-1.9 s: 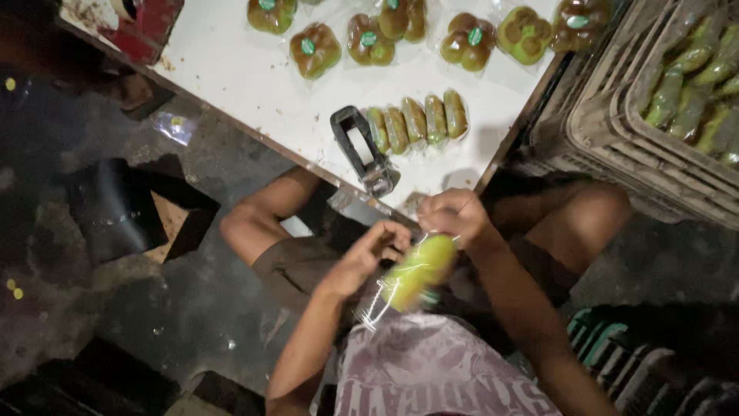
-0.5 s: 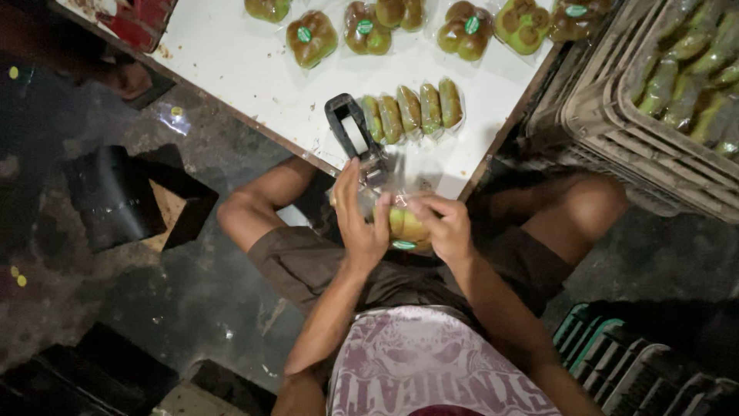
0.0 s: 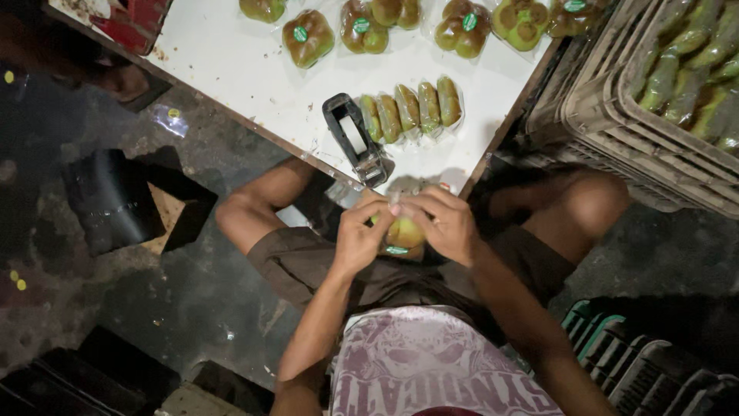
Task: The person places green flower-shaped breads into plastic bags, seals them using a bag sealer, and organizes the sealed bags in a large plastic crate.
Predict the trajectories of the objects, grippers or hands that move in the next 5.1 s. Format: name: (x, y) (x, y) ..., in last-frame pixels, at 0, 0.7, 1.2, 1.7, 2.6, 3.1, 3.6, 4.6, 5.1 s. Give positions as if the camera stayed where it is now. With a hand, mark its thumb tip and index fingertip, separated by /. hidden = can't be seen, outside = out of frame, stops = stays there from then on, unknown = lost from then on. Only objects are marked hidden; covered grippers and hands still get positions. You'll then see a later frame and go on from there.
bagged green flower-shaped bread: (402, 233) (376, 235) (353, 210) (379, 209) (469, 88) (522, 61) hidden hidden hidden
row of bagged green breads: (419, 110) (419, 110) (419, 110) (419, 110) (426, 93) (489, 64) outside outside (723, 116)
left hand: (399, 213)/(394, 213) (376, 212)/(357, 197) (347, 213)/(342, 191) (395, 227)/(379, 187) (417, 111)/(384, 95) (460, 70)/(430, 60) outside (454, 194)/(460, 185) (387, 196)/(395, 187)
right hand: (409, 214)/(408, 201) (387, 236)/(389, 204) (376, 171)/(382, 172) (399, 222)/(407, 223) (444, 99)/(480, 87) (471, 95)/(550, 39) outside outside outside

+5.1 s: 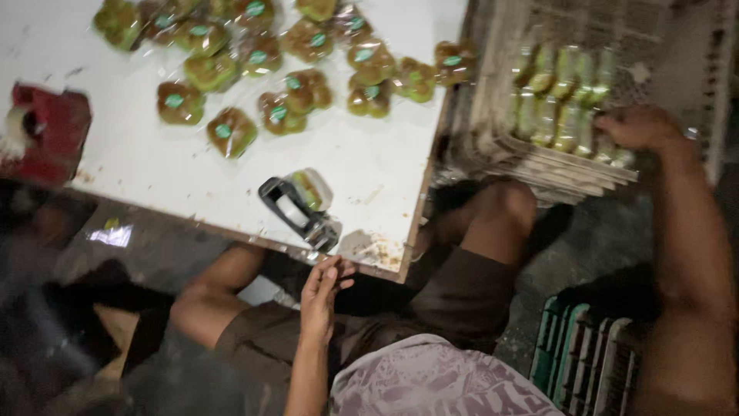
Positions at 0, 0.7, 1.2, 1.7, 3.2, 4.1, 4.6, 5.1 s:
bagged green flower-shaped bread: (369, 58) (367, 98) (362, 281) (362, 316) (355, 319) (308, 274) (309, 264) (317, 247)
left hand: (333, 270)/(340, 259) (325, 276)/(309, 261) (369, 300)/(358, 266) (362, 320)/(365, 293) (337, 289)/(334, 287) (294, 276)/(294, 256) (325, 278)/(310, 247) (273, 245)/(295, 232)
right hand: (594, 122)/(607, 121) (362, 137)/(375, 105) (358, 281)/(372, 239) (353, 288)/(348, 280) (351, 285)/(354, 279) (313, 227)/(322, 227) (334, 268)/(345, 269) (324, 251)/(322, 217)

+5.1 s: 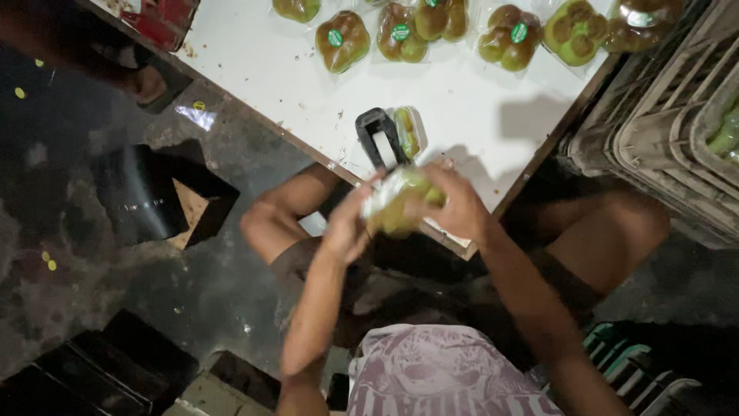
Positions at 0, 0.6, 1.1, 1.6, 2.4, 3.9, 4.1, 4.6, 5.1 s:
bagged green flower-shaped bread: (403, 200) (427, 122) (422, 125) stops
bagged green flower-shaped bread: (343, 40) (360, 19) (429, 234) (432, 308) (449, 282) (384, 239) (377, 231) (391, 217) (415, 229)
left hand: (361, 183)/(383, 177) (354, 50)/(342, 28) (426, 237)/(415, 202) (420, 279)/(427, 260) (426, 237)/(414, 216) (360, 232)/(369, 219) (351, 227)/(362, 216) (396, 230)/(383, 189) (389, 211)/(410, 206)
right hand: (411, 206)/(418, 170) (422, 152)/(442, 126) (421, 216)/(432, 164) (430, 249)/(429, 242) (442, 239)/(427, 227) (391, 185)/(403, 182) (386, 183)/(392, 187) (428, 202)/(430, 207) (418, 242)/(416, 199)

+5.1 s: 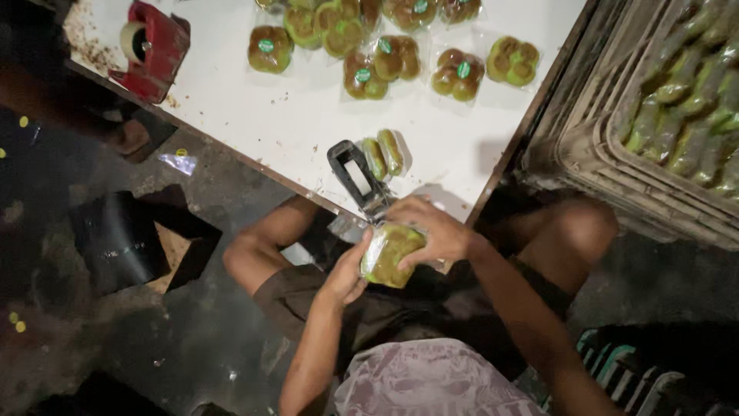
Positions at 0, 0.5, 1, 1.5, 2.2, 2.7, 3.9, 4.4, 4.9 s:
bagged green flower-shaped bread: (391, 254) (405, 139) stops
bagged green flower-shaped bread: (365, 76) (363, 70) (349, 121) (458, 307) (406, 275) (421, 278) (389, 248) (353, 255) (378, 230)
left hand: (369, 237)/(389, 230) (364, 80)/(342, 81) (351, 132)/(337, 112) (382, 268)/(399, 254) (371, 233)/(392, 227) (406, 263)/(392, 236) (374, 250)/(359, 230) (345, 259)/(346, 238) (394, 253)/(376, 211)
right hand: (399, 264)/(393, 224) (397, 168)/(413, 138) (400, 171)/(419, 137) (397, 259)/(406, 258) (429, 221)/(441, 194) (419, 256)/(405, 256) (383, 264)/(395, 229) (382, 220)/(388, 222) (383, 250)/(401, 248)

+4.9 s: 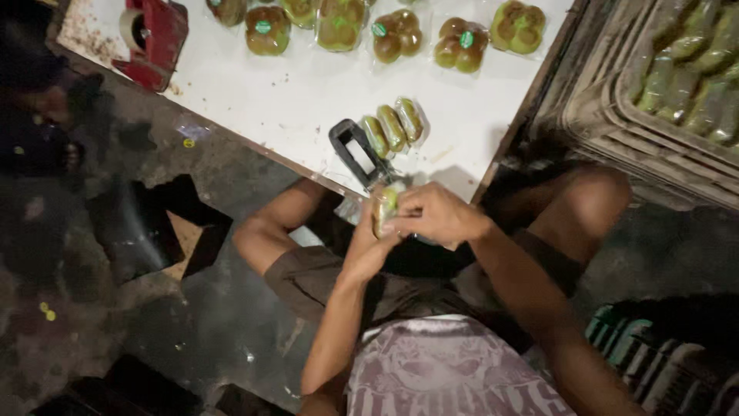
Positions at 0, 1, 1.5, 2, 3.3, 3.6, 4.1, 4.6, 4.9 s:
bagged green flower-shaped bread: (386, 209) (434, 104) (440, 110) stops
bagged green flower-shaped bread: (342, 22) (341, 27) (398, 190) (458, 261) (406, 248) (404, 248) (390, 245) (370, 229) (351, 224)
left hand: (402, 233)/(384, 193) (377, 51)/(368, 61) (355, 203)/(374, 193) (386, 235)/(404, 237) (411, 232)/(404, 218) (400, 229)/(398, 226) (380, 227)/(374, 230) (358, 232)/(363, 214) (351, 235)/(345, 208)
right hand: (391, 230)/(409, 229) (416, 140)/(438, 120) (402, 186)/(402, 157) (405, 223)/(409, 224) (422, 225)/(415, 214) (408, 216)/(408, 203) (393, 237)/(401, 237) (383, 188)/(391, 187) (388, 205)/(393, 205)

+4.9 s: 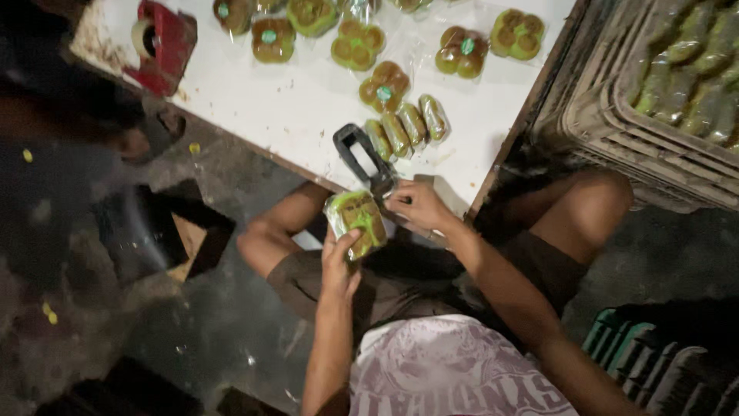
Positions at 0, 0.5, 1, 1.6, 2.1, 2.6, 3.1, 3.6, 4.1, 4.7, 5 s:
bagged green flower-shaped bread: (434, 117) (434, 117) (434, 117) (455, 94) (448, 107) stops
bagged green flower-shaped bread: (357, 224) (383, 210) (420, 151) (435, 109) (430, 115) stops
bagged green flower-shaped bread: (385, 87) (385, 87) (385, 87) (390, 84) (395, 190) (410, 252) (403, 234) (413, 238) (418, 257) (386, 222) (375, 222)
left hand: (357, 235)/(350, 209) (394, 231)/(384, 195) (347, 176)/(365, 166) (398, 94)/(371, 76) (398, 204)/(388, 182) (408, 252)/(410, 236) (379, 206)/(400, 204) (421, 232)/(414, 212) (402, 227)/(399, 224) (382, 228)/(369, 202) (363, 225)/(367, 209)
right hand: (393, 206)/(398, 206) (395, 229)/(408, 232) (427, 160)/(434, 137) (429, 125)/(451, 100) (407, 173)/(423, 125) (413, 210)/(407, 203) (420, 205)/(438, 177) (421, 221)/(411, 217) (412, 224)/(415, 217) (386, 231)/(398, 202) (378, 180)/(386, 184)

